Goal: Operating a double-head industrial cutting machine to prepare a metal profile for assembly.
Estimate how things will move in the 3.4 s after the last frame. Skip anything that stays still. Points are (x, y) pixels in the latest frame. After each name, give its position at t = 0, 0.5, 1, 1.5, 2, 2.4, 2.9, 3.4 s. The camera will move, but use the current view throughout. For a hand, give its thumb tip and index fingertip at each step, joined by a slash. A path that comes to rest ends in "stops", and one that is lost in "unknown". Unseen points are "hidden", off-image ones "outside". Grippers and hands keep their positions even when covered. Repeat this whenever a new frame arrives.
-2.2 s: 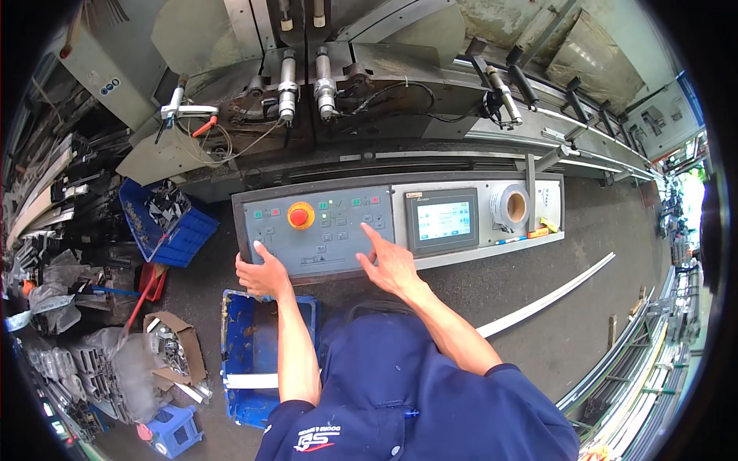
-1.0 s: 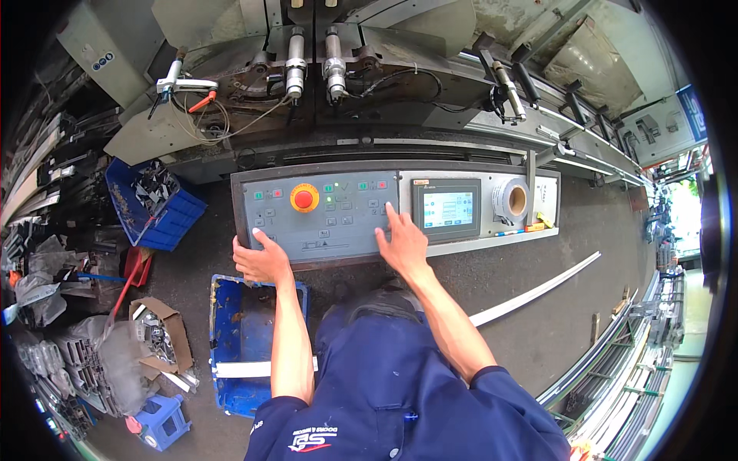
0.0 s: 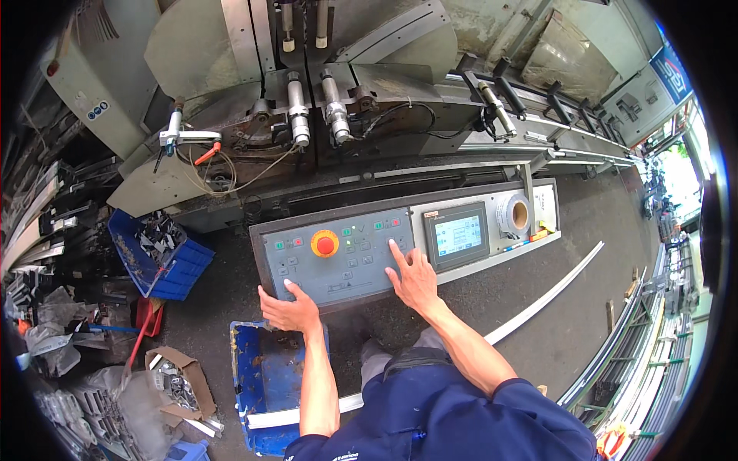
left hand: (285, 282)/(259, 288) (286, 283)/(260, 288) (285, 283)/(259, 288) (286, 280)/(259, 286) (289, 280)/(259, 287) (276, 243)/(255, 254) (265, 245)/(245, 251) (434, 395)/(430, 387)
right hand: (390, 271)/(392, 242) (389, 271)/(393, 242) (389, 272)/(392, 242) (388, 270)/(392, 241) (390, 270)/(392, 243) (387, 269)/(392, 242) (435, 316)/(438, 301) (555, 401)/(555, 395)

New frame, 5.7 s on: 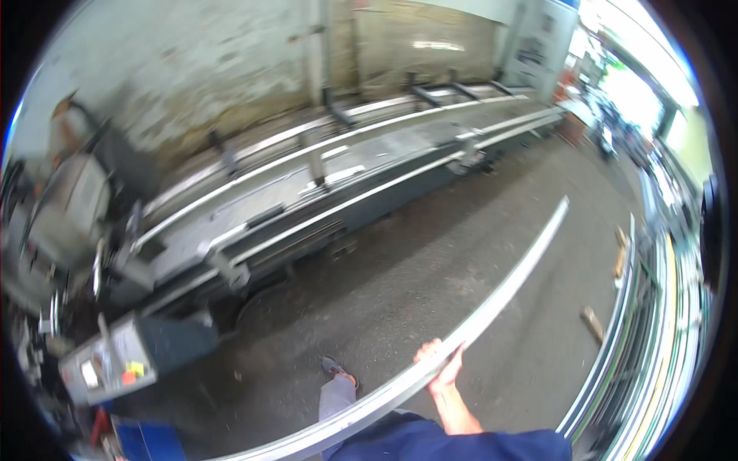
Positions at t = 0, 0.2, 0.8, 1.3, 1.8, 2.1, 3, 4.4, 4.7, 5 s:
long silver-white aluminium profile: (431, 364) (426, 283) (395, 128) (246, 161) (249, 158) (266, 157) (257, 157) (173, 180) (173, 180) (182, 174)
right hand: (463, 341)/(435, 346) (467, 263)/(435, 262) (402, 95)/(380, 93) (370, 83)/(361, 81) (410, 94)/(404, 96) (407, 98)/(402, 105) (404, 99)/(409, 107) (74, 257)/(77, 252) (76, 251)/(85, 243) (105, 222)/(120, 215)

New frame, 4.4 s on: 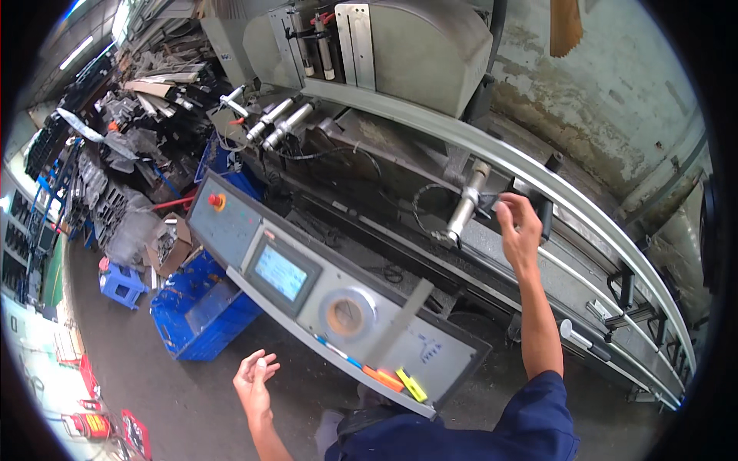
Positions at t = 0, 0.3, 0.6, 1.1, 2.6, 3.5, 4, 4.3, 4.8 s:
long silver-white aluminium profile: (577, 202) (577, 202) (592, 220) (577, 208) (564, 179) (565, 201) (566, 199) (554, 187) (560, 189)
left hand: (262, 356)/(263, 350) (277, 206)/(280, 200) (360, 121)/(347, 103) (373, 111)/(360, 99) (203, 194)/(209, 199) stops
right hand: (500, 203)/(504, 196) (450, 148)/(465, 150) (517, 171)/(537, 189) (541, 177)/(559, 192) (457, 120)/(487, 117) (436, 117)/(454, 113) (434, 116)/(452, 112) (411, 107)/(424, 102) (411, 108)/(427, 105)

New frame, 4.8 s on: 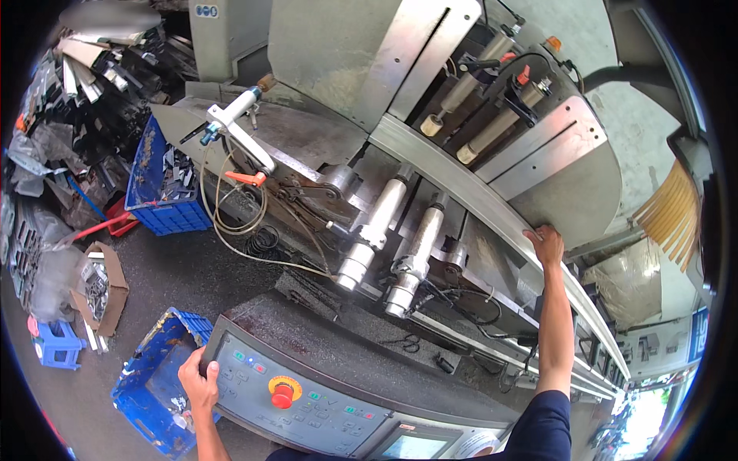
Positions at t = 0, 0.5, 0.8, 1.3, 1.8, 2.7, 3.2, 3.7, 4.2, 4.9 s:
long silver-white aluminium profile: (567, 280) (566, 279) (566, 278) (564, 277) (564, 274) (546, 258) (549, 265) (562, 275) (562, 274) (567, 279)
left hand: (217, 361)/(208, 349) (215, 360)/(208, 349) (216, 360)/(208, 349) (219, 362)/(210, 350) (217, 362)/(210, 350) (225, 385)/(206, 364) (223, 385)/(204, 364) (219, 382)/(207, 368) (181, 367)/(199, 364) (183, 364)/(201, 366)
right hand: (526, 233)/(539, 234) (525, 234)/(537, 228) (525, 233)/(534, 228) (525, 234)/(536, 227) (525, 236)/(540, 228) (522, 224)/(537, 216) (520, 223)/(535, 213) (518, 231)/(535, 221) (519, 231)/(536, 223) (521, 232)/(535, 228)

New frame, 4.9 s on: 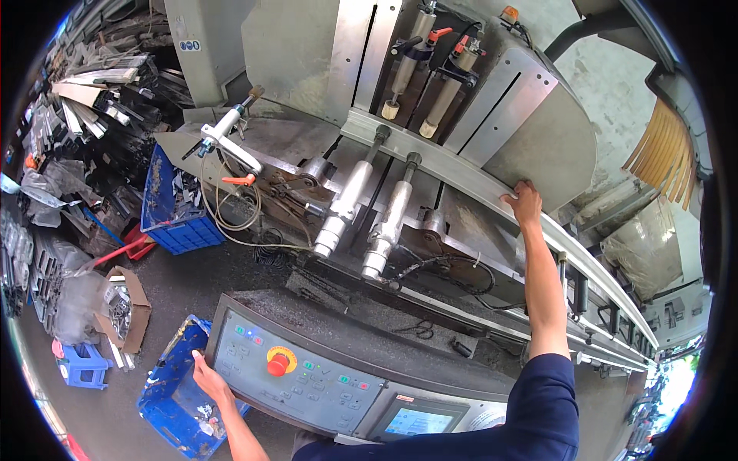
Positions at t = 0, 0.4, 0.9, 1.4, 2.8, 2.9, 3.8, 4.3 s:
long silver-white aluminium profile: (558, 235) (551, 232) (546, 226) (580, 245) (557, 239) (560, 240) (582, 261) (582, 261)
left hand: (195, 351)/(212, 354) (194, 352)/(211, 353) (191, 354)/(206, 356) (192, 350)/(204, 355) (184, 352)/(195, 363) (182, 352)/(193, 365) (205, 351)/(215, 353) (204, 350)/(217, 344)
right hand: (503, 197)/(518, 190) (498, 191)/(515, 192) (494, 191)/(514, 195) (591, 218)/(590, 218) (546, 211)/(544, 214) (544, 209)/(542, 214) outside/(260, 443) outside/(346, 453)

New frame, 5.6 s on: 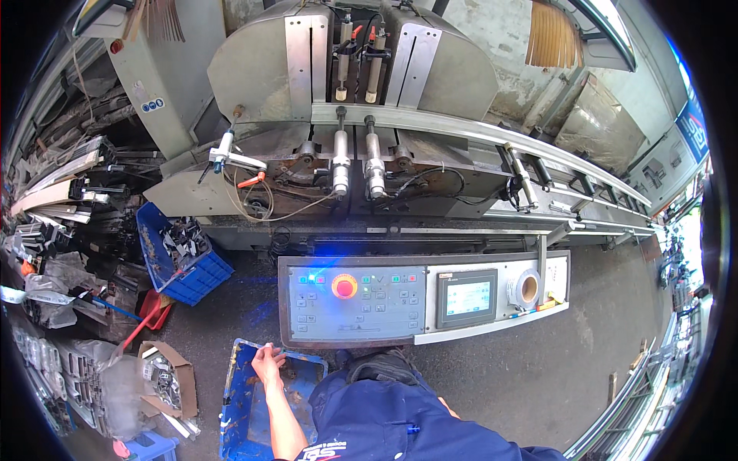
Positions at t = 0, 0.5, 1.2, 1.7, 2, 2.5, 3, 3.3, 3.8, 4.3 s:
left hand: (268, 343)/(273, 344) (272, 348)/(278, 348) (300, 301)/(278, 295) (292, 300)/(280, 296) (292, 300)/(279, 297) (309, 321)/(288, 299) (308, 315)/(284, 305) (299, 312)/(283, 307) (293, 309)/(284, 309) (291, 310)/(283, 310)
right hand: (435, 374)/(434, 376) (430, 373)/(430, 373) (415, 326)/(418, 321) (370, 346)/(363, 323) (415, 320)/(413, 303) (419, 321)/(420, 303) (375, 337)/(368, 319) (368, 336)/(359, 319) (370, 335)/(360, 319) (371, 336)/(364, 317)

